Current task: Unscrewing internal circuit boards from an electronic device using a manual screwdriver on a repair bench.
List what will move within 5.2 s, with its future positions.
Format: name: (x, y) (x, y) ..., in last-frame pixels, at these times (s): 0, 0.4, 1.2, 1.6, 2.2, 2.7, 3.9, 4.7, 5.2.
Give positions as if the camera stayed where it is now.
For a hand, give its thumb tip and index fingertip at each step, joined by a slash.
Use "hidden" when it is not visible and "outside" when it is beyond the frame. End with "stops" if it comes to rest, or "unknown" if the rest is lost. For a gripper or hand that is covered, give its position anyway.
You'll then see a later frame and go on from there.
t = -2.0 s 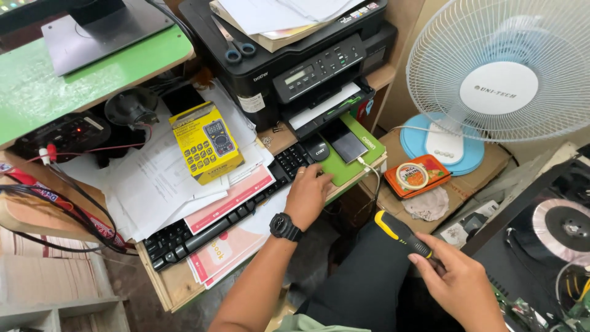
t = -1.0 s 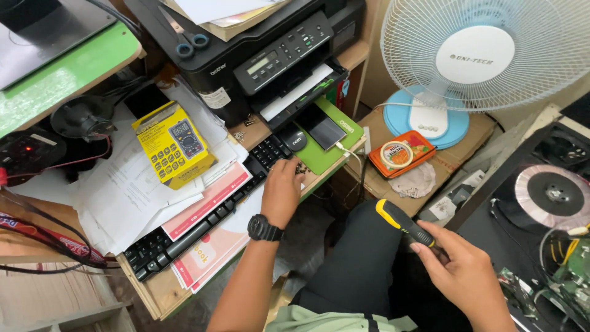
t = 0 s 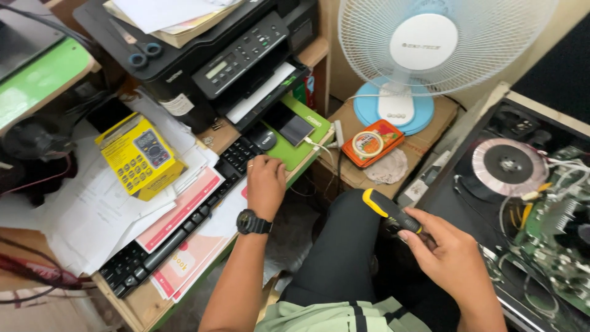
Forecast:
yellow and black screwdriver: (401, 219) (414, 224) outside outside outside outside outside outside outside
left hand: (282, 165)/(282, 164) (297, 166)/(298, 162) (493, 258)/(499, 254) (501, 248)/(504, 245) (504, 248)/(496, 236) (512, 238)/(510, 235) (526, 242)/(515, 239) (584, 190)/outside (572, 178)/(562, 172)
right hand: (405, 237)/(406, 212) (417, 242)/(419, 218) outside outside outside outside outside outside outside

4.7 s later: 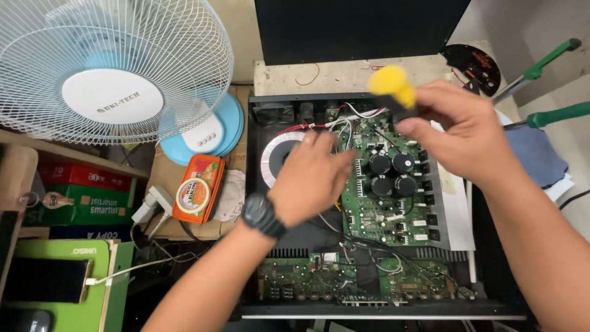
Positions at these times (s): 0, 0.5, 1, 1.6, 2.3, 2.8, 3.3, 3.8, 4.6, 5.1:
yellow and black screwdriver: (398, 101) (453, 99) (449, 102) (443, 90) (458, 86) (449, 87) (450, 89) (445, 91) (424, 96) (416, 104)
left hand: (349, 168)/(357, 153) (347, 144)/(339, 139) (324, 129)/(320, 131) (354, 142)/(349, 138) (350, 140)/(354, 118) (349, 143)/(360, 124) (347, 148)/(357, 139) (347, 146)/(358, 135) (358, 142)/(363, 121) (384, 129)/(391, 128)
right hand: (400, 125)/(397, 97) (423, 116)/(434, 96) (425, 111)/(434, 93) (418, 97)/(428, 83) (436, 97)/(451, 69) (427, 100)/(435, 74) (427, 102)/(437, 75) (422, 103)/(431, 76) (402, 116)/(409, 93) (400, 117)/(397, 94)

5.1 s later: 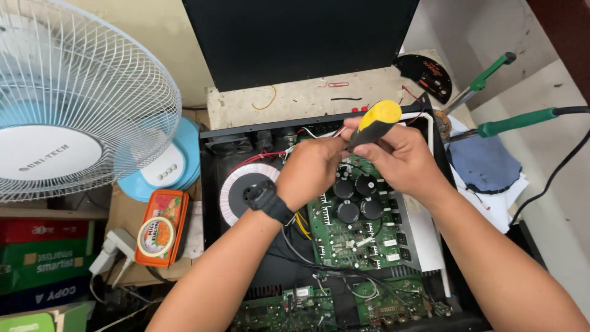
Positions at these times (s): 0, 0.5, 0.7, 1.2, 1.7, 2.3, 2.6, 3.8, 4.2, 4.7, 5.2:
yellow and black screwdriver: (368, 132) (377, 124) (373, 117) (369, 117) (369, 124) (381, 119) (369, 117) (423, 106) (471, 100) (458, 94) (441, 100)
left hand: (343, 154)/(350, 152) (351, 149)/(346, 148) (345, 151)/(348, 149) (337, 146)/(337, 145) (332, 151)/(335, 154) (324, 152)/(334, 152) (323, 154)/(334, 154) (336, 153)/(336, 147) (313, 137)/(320, 131) (313, 207)/(314, 214) (316, 230)/(315, 225)
right hand: (353, 147)/(348, 123) (347, 147)/(355, 136) (351, 143)/(353, 122) (348, 143)/(346, 129) (341, 150)/(348, 137) (348, 143)/(348, 125) (348, 144)/(347, 129) (373, 132)/(379, 114) (412, 112)/(421, 98) (409, 114)/(412, 104) (401, 122)/(401, 110)

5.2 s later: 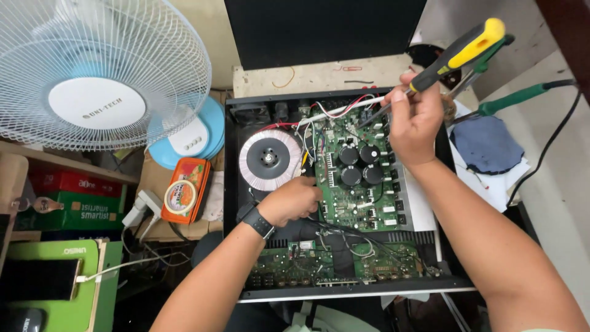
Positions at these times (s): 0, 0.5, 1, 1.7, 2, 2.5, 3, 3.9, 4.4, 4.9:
yellow and black screwdriver: (438, 69) (439, 65) (434, 66) (415, 73) (414, 78) (420, 77) (427, 75) (436, 75) (439, 73) (429, 83)
left hand: (322, 193)/(322, 193) (314, 185)/(319, 189) (320, 195)/(320, 194) (323, 193)/(311, 203) (323, 193)/(308, 203) (325, 193)/(309, 204) (330, 192)/(317, 176) (328, 184)/(313, 175) (329, 184)/(310, 173) (332, 185)/(317, 196)
right hand: (402, 90)/(402, 79) (404, 86)/(405, 77) (402, 90)/(399, 80) (402, 92)/(398, 79) (404, 92)/(401, 78) (406, 89)/(409, 73) (388, 94)/(401, 77) (393, 90)/(402, 73) (398, 86)/(408, 68) (385, 93)/(393, 77)

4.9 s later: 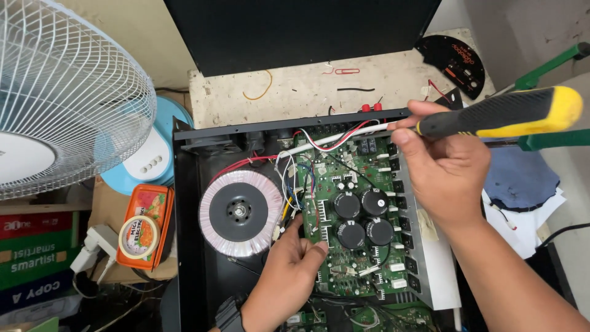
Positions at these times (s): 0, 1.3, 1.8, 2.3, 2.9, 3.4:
yellow and black screwdriver: (466, 122) (444, 123) (450, 118) (466, 109) (495, 100) (494, 90)
left hand: (325, 241)/(305, 258) (332, 241)/(295, 208) (332, 241)/(324, 234) (334, 242)/(294, 204) (332, 244)/(304, 206) (329, 244)/(313, 212)
right hand: (398, 130)/(410, 107) (381, 126)/(384, 123) (385, 123)/(391, 118) (408, 117)/(414, 101) (436, 111)/(447, 90) (438, 112)/(443, 89)

